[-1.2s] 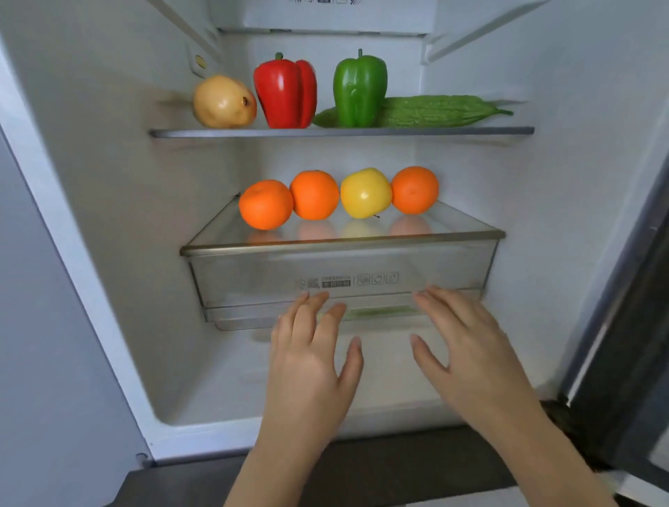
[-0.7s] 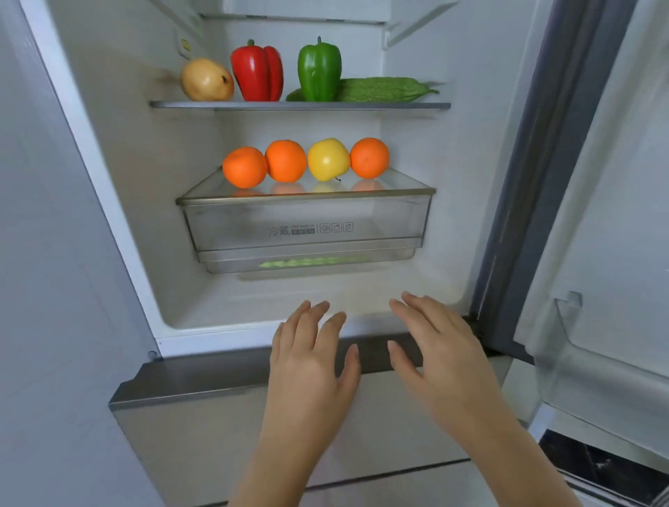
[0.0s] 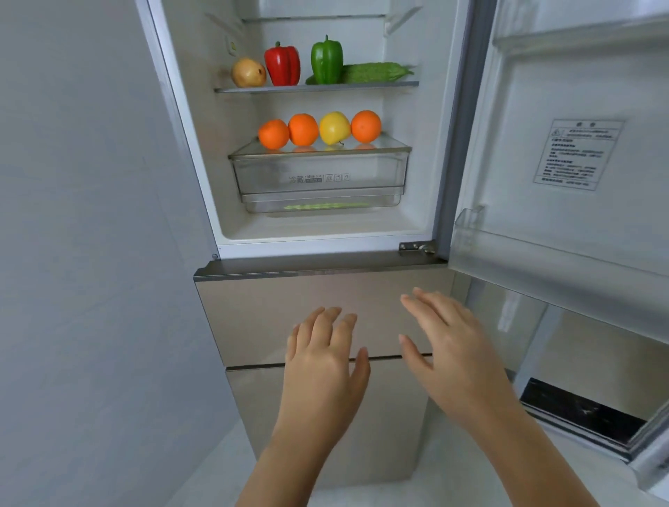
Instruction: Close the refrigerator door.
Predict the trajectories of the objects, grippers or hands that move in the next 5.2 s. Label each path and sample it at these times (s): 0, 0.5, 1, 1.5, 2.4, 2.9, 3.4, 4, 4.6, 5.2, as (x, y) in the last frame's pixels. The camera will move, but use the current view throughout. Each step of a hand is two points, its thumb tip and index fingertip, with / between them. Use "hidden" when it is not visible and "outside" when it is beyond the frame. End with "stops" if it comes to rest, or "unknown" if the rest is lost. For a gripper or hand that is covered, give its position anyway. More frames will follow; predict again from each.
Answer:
upper refrigerator door: (575, 157) (575, 157) (575, 157) (594, 129) (607, 156) (602, 165) (583, 166) (417, 167) (364, 158) (335, 155)
left hand: (359, 347)/(349, 320) (459, 494)/(444, 436) outside outside outside outside outside/(437, 424) outside (69, 495)/(71, 424) (95, 326)/(97, 298)
right hand: (403, 334)/(407, 301) (556, 467)/(574, 414) outside outside outside outside outside outside (172, 441)/(184, 359) (172, 295)/(168, 254)

